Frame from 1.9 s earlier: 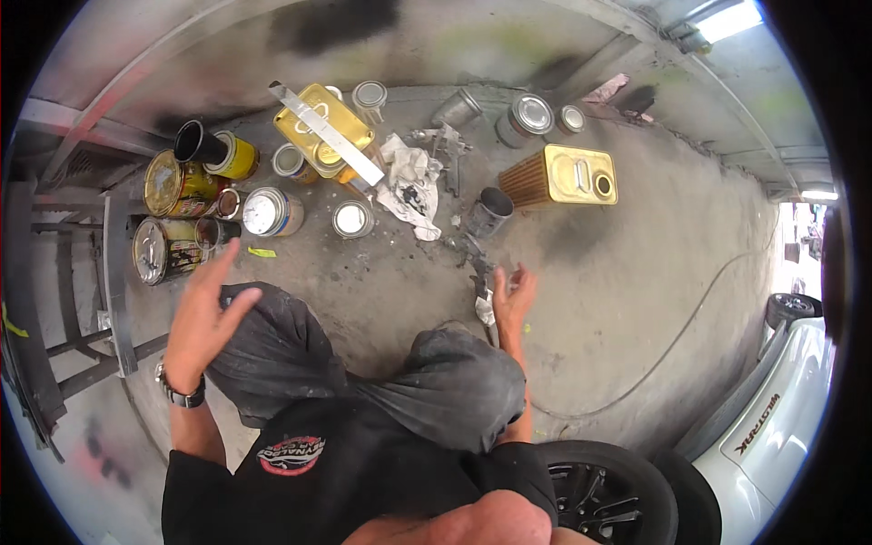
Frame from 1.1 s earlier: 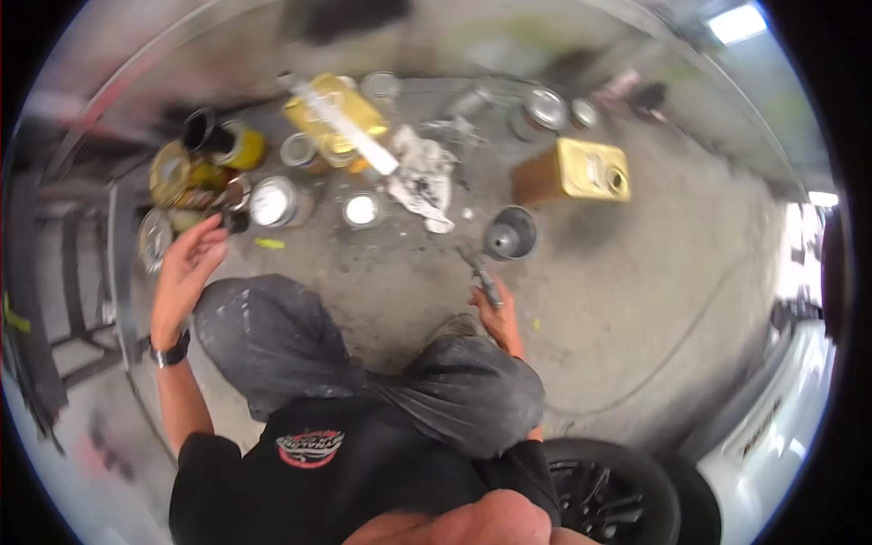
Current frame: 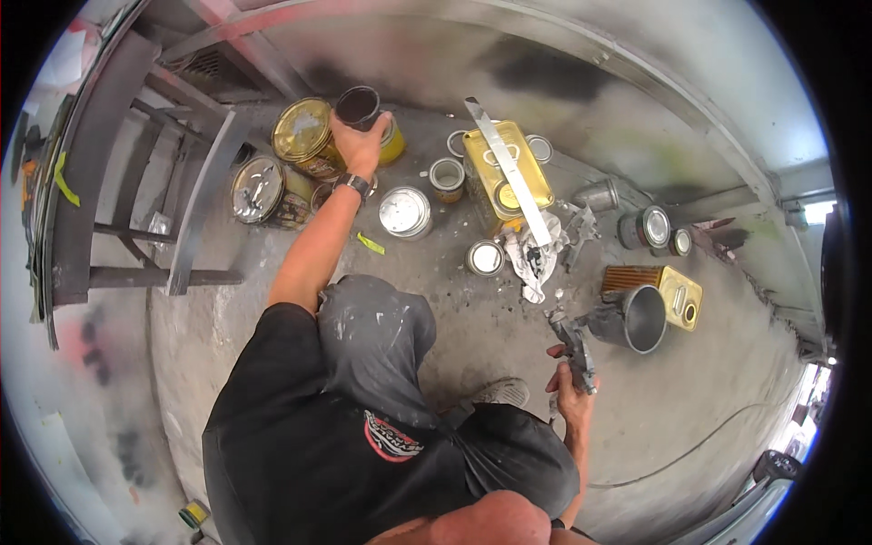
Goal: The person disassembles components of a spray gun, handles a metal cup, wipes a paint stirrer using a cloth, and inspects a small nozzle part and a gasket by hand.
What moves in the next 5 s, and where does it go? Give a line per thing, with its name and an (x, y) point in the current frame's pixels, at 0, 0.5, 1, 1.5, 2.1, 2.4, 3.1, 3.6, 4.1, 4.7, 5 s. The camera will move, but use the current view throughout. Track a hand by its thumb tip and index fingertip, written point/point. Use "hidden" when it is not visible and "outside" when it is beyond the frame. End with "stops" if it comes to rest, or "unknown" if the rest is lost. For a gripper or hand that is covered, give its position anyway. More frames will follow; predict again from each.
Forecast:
grey metal spray gun with paint cup: (586, 334) (561, 331) (523, 324) (517, 332) (519, 334) (515, 322) (562, 331) (556, 327) (560, 333) (526, 322) (532, 321)
plastic cup of black paint: (358, 109) (385, 124) (520, 273) (539, 302) (539, 299) (521, 278) (349, 105) (360, 111) stops
round white spray gun cup lid: (402, 210) (402, 210) (402, 210) (402, 210) (402, 210) (402, 210) (402, 210) (402, 210) (402, 210) (397, 213) (446, 283)
left hand: (385, 113)/(340, 104) (403, 141)/(371, 98) (493, 301)/(546, 232) (508, 314)/(576, 274) (509, 320)/(569, 265) (502, 315)/(547, 241) (373, 113)/(331, 94) (389, 139)/(345, 99) (465, 253)/(465, 230) (392, 215)/(405, 187) (411, 227)/(429, 209)
right hand: (561, 360)/(559, 348) (537, 362)/(540, 346) (512, 355)/(525, 332) (508, 358)/(519, 339) (510, 358)/(521, 336) (507, 358)/(518, 338) (537, 360)/(548, 341) (534, 359)/(546, 340) (535, 359)/(550, 340) (515, 356)/(527, 334) (520, 356)/(531, 334)

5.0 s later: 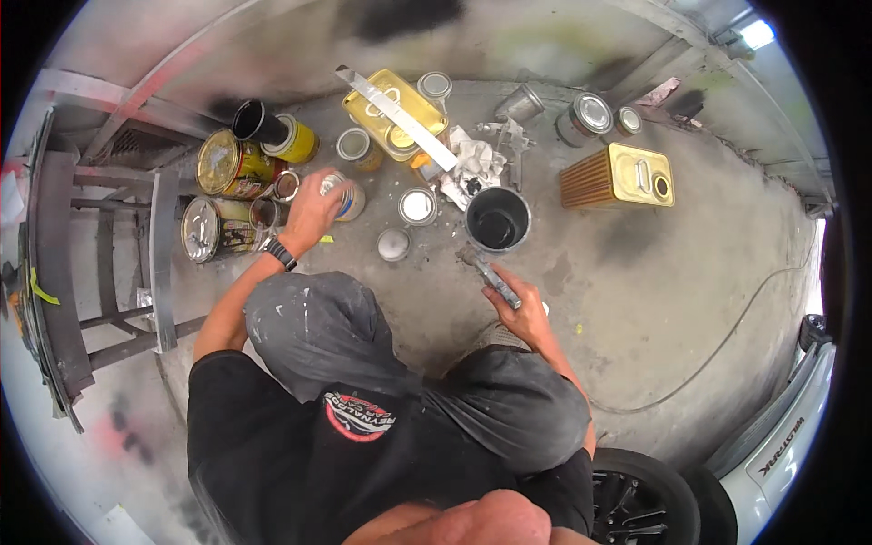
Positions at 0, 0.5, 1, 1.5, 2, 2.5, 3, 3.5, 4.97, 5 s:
grey metal spray gun with paint cup: (488, 252) (490, 253) (473, 255) (460, 240) (453, 238) (437, 214) (484, 197) (516, 118) (484, 126) (481, 125)
round white spray gun cup lid: (392, 245) (396, 271) (324, 213) (449, 186) (445, 193) (414, 155) (475, 105) (609, 17) (560, 14) (557, 13)
left hand: (339, 205)/(348, 182) (385, 289)/(410, 255) (337, 245)/(333, 195) (453, 225)/(458, 155) (453, 238)/(466, 161) (437, 194)/(457, 133) (435, 284)/(448, 224) (484, 271)/(492, 256) (226, 193)/(233, 186) (167, 192)/(172, 187)
right hand: (486, 291)/(491, 265) (488, 292)/(494, 267) (479, 293)/(483, 266) (468, 284)/(472, 257) (461, 280)/(463, 251) (456, 269)/(458, 239) (457, 253)/(450, 245) (514, 155)/(482, 166) (503, 154)/(476, 169) (503, 155)/(476, 169)

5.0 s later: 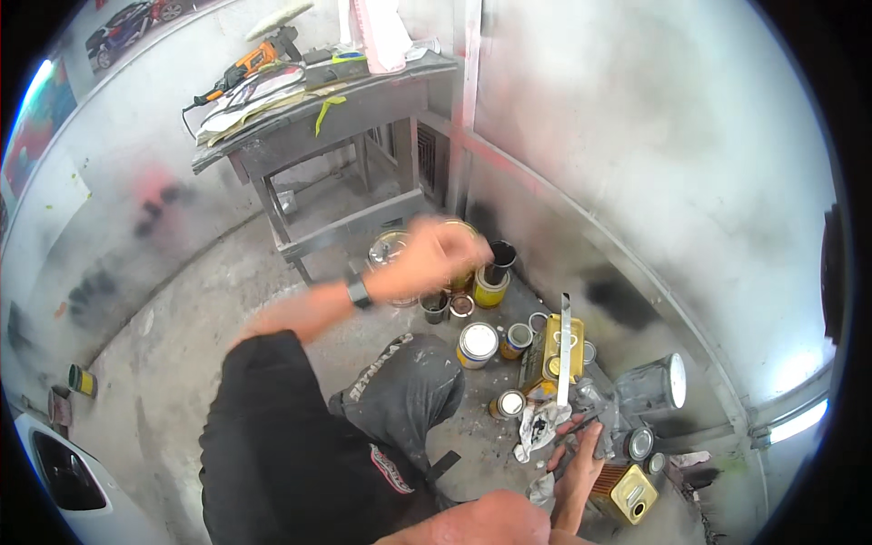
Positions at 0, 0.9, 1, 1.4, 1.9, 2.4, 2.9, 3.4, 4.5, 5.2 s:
grey metal spray gun with paint cup: (604, 402) (649, 418) (660, 436) outside (664, 524) outside outside (656, 531) (631, 529) outside
round white spray gun cup lid: (677, 380) (693, 389) (709, 409) hidden (721, 497) hidden outside outside (683, 533) outside
small black nozzle air cap: hidden hidden hidden (641, 453) (642, 483) (642, 509) (638, 509) hidden hidden hidden
left hand: (481, 258)/(479, 256) (354, 48)/(368, 42) (468, 107)/(484, 110) (664, 438)/(652, 453) (666, 443)/(663, 449) (660, 503)/(652, 518) (649, 504)/(651, 508) (636, 513)/(638, 514) (645, 456)/(637, 463) (653, 480)/(644, 482)
right hand: (600, 422)/(579, 418) (601, 424)/(576, 425) (612, 437)/(589, 437) (642, 531)/(623, 522) (632, 520)/(630, 505) outside outside outside (600, 522)/(603, 522) outside/(582, 544)

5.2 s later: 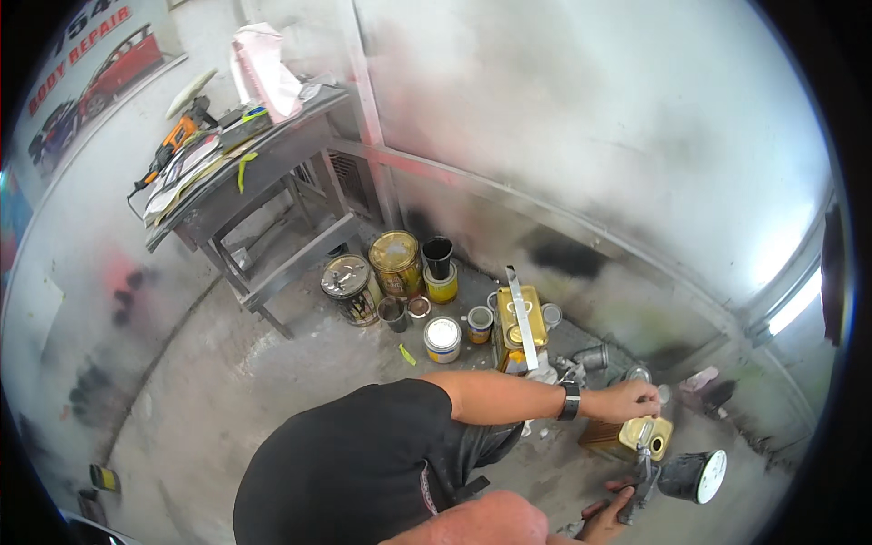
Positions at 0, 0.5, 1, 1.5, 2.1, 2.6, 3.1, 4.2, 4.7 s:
grey metal spray gun with paint cup: (653, 477) (643, 467) (587, 477) (551, 469) (541, 466) (545, 472) stops
round white spray gun cup lid: (711, 477) (699, 462) (636, 458) (583, 441) (574, 446) stops
thin-framed eyeglasses: hidden hidden hidden hidden hidden hidden (370, 58) (644, 494) (624, 496)
left hand: (658, 408)/(650, 413) (591, 269)/(592, 261) (330, 91)/(329, 87) (287, 79)/(283, 78) (289, 87)/(286, 90) (292, 81)/(287, 83) (357, 58)/(357, 44) (627, 495)/(631, 486) (625, 486)/(626, 481)
right hand: (629, 487)/(615, 492) (613, 495)/(589, 510) (565, 497)/(568, 497) (525, 496)/(524, 502) (517, 499)/(522, 504) (539, 494)/(549, 498) (592, 482)/(601, 482) (658, 492)/(663, 489) (634, 506)/(637, 504)

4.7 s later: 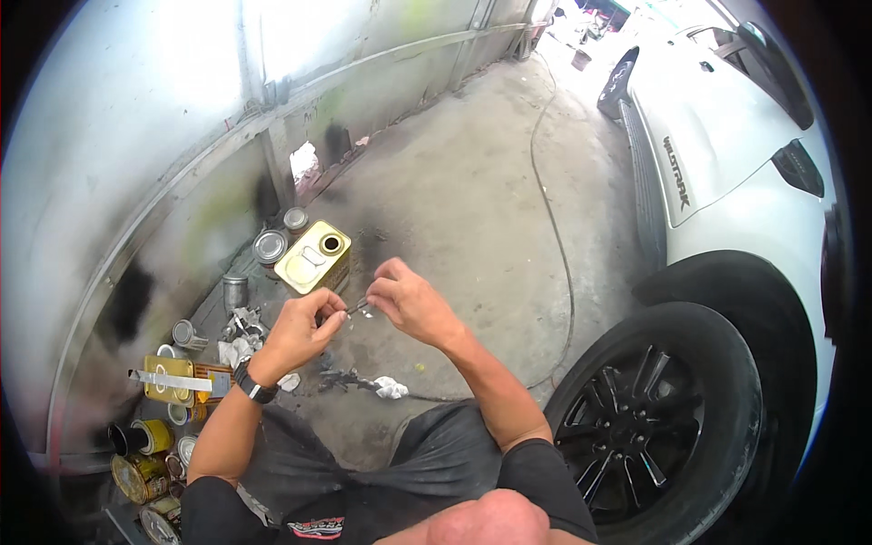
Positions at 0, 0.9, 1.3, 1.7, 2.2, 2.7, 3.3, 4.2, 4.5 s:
grey metal spray gun with paint cup: (341, 377) (341, 377) (341, 377) (341, 377) (341, 377) (341, 377) (335, 370) (383, 303) (403, 304)
round white spray gun cup lid: (306, 337) (306, 337) (306, 337) (306, 337) (306, 337) (306, 337) (315, 331) (415, 208) (431, 217)
small black nozzle air cap: (320, 317) hidden hidden hidden hidden hidden (280, 291) (272, 249) (269, 246)
thin-framed eyeglasses: (357, 308) (357, 339) (351, 394) (360, 486) hidden hidden hidden hidden hidden
left hand: (341, 311)/(337, 306) (266, 382)/(263, 371) (259, 470)/(244, 451) (218, 542)/outside outside (219, 264)/(260, 276) (277, 285)/(288, 278) (260, 256)/(264, 242) (255, 259)/(264, 251)
right hand: (375, 293)/(375, 288) (456, 336)/(453, 324) (467, 418)/(476, 393) (527, 465)/(504, 453) (522, 453)/(525, 426) (370, 357)/(375, 341) (349, 391)/(358, 383) (418, 330)/(381, 317) (422, 351)/(380, 343)

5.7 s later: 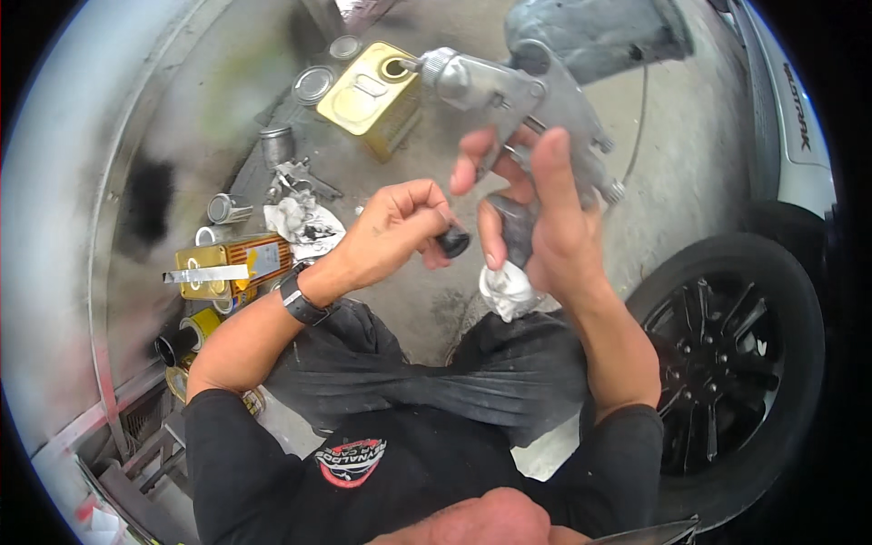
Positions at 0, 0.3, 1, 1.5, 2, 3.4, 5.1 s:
grey metal spray gun with paint cup: (538, 95) (591, 123) (622, 120) (454, 25) (580, 113) outside hidden
round white spray gun cup lid: (676, 23) (692, 57) (699, 55) outside (712, 43) outside hidden
small black nozzle air cap: (452, 241) (460, 281) (465, 269) (380, 181) (452, 255) (449, 247) (349, 157)
left hand: (448, 211)/(452, 217) (489, 251)/(495, 252) (488, 251)/(492, 249) (383, 149)/(392, 168) (485, 257)/(494, 254) (454, 210)/(445, 228) (329, 165)/(338, 163)
right hand: (563, 122)/(475, 144) (576, 122)/(482, 142) (568, 125)/(480, 140) (528, 148)/(479, 160) (568, 132)/(473, 139) (509, 130)/(460, 150) (496, 167)/(453, 170)

